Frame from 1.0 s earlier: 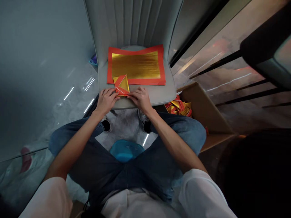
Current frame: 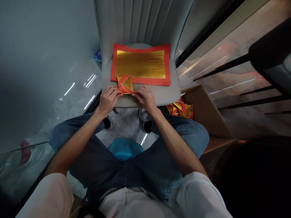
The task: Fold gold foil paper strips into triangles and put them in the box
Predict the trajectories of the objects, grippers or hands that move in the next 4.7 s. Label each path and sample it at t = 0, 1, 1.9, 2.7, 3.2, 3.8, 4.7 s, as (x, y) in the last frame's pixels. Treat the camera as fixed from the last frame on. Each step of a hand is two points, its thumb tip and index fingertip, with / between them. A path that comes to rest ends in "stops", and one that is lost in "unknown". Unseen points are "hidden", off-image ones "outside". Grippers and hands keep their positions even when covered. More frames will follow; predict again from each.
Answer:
small folded red and gold foil paper: (126, 85) (125, 85) (125, 86) (126, 90) (129, 92) (131, 92) (128, 87)
left hand: (122, 93)/(122, 94) (124, 93)/(126, 94) (125, 95)/(125, 98) (123, 93)/(119, 85) (125, 97)/(125, 94) (129, 98)/(127, 92) (125, 91)/(119, 80)
right hand: (132, 94)/(131, 94) (131, 94)/(130, 94) (132, 95)/(130, 94) (134, 97)/(135, 97) (131, 98)/(133, 90) (131, 92)/(137, 87) (134, 90)/(136, 83)

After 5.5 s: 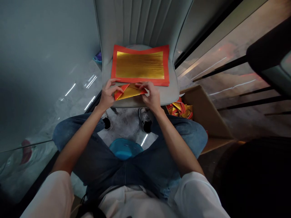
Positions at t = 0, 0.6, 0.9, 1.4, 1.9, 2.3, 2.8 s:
small folded red and gold foil paper: (130, 91) (127, 97) (126, 96) (126, 97) (125, 96) (128, 93) (132, 90)
left hand: (123, 92)/(123, 92) (121, 94)/(126, 91) (124, 95)/(127, 91) (125, 95)/(126, 91) (123, 94)/(120, 89) (125, 89)/(126, 89) (128, 86)/(127, 86)
right hand: (140, 93)/(136, 89) (132, 95)/(133, 93) (132, 93)/(132, 92) (131, 93)/(131, 92) (131, 95)/(129, 88) (130, 91)/(130, 88) (141, 86)/(138, 87)

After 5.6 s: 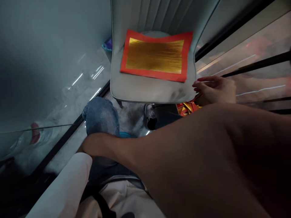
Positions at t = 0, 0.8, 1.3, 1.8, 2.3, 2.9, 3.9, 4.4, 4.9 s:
red-bordered gold foil sheet: (156, 56) (156, 56) (155, 56) (154, 57) (152, 60) (142, 82) (137, 82) (141, 78) (143, 73)

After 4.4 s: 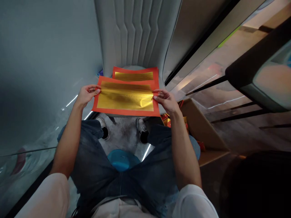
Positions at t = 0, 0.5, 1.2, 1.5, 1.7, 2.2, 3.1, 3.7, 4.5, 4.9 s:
red-bordered gold foil sheet: (126, 97) (127, 94) (127, 97) (126, 96) (124, 95) (123, 116) (126, 114) stops
left hand: (102, 91)/(99, 89) (101, 89)/(98, 87) (105, 90)/(101, 85) (105, 89)/(99, 86) (102, 89)/(98, 85) (123, 106)/(123, 98) (125, 101)/(122, 99) (126, 103)/(124, 101) stops

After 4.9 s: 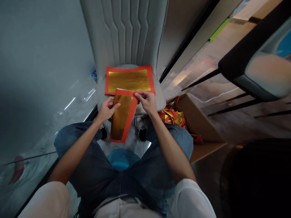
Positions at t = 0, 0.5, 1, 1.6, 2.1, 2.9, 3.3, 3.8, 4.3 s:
red-bordered gold foil sheet: (123, 115) (122, 115) (124, 115) (123, 118) (124, 114) (122, 112) (123, 113) (123, 111) (124, 109)
left hand: (121, 104)/(117, 102) (115, 95)/(117, 98) (115, 93)/(118, 96) (118, 95)/(117, 98) (123, 103)/(124, 104) (123, 102)/(122, 103) (121, 100)/(123, 102) stops
right hand: (135, 93)/(134, 96) (130, 96)/(131, 100) (131, 95)/(132, 98) (135, 93)/(134, 96) (141, 89)/(139, 93) (134, 94)/(135, 92) (135, 93)/(135, 92) (139, 90)/(138, 94) (139, 90)/(139, 96)

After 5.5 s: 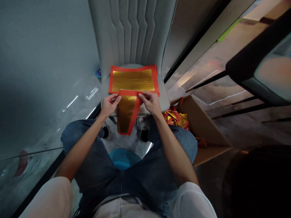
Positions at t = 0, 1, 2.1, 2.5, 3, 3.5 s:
red-bordered gold foil sheet: (127, 111) (127, 110) (126, 108) (125, 108) (125, 106) (126, 104)
left hand: (121, 97)/(121, 98) (123, 98)/(123, 99) (120, 100)/(119, 101) (120, 100)/(119, 101) (118, 100)/(118, 103) (118, 101)/(117, 103)
right hand: (138, 94)/(138, 99) (144, 89)/(142, 93) (142, 90)/(141, 96) (141, 89)/(141, 96) (137, 93)/(140, 98) (139, 93)/(140, 97)

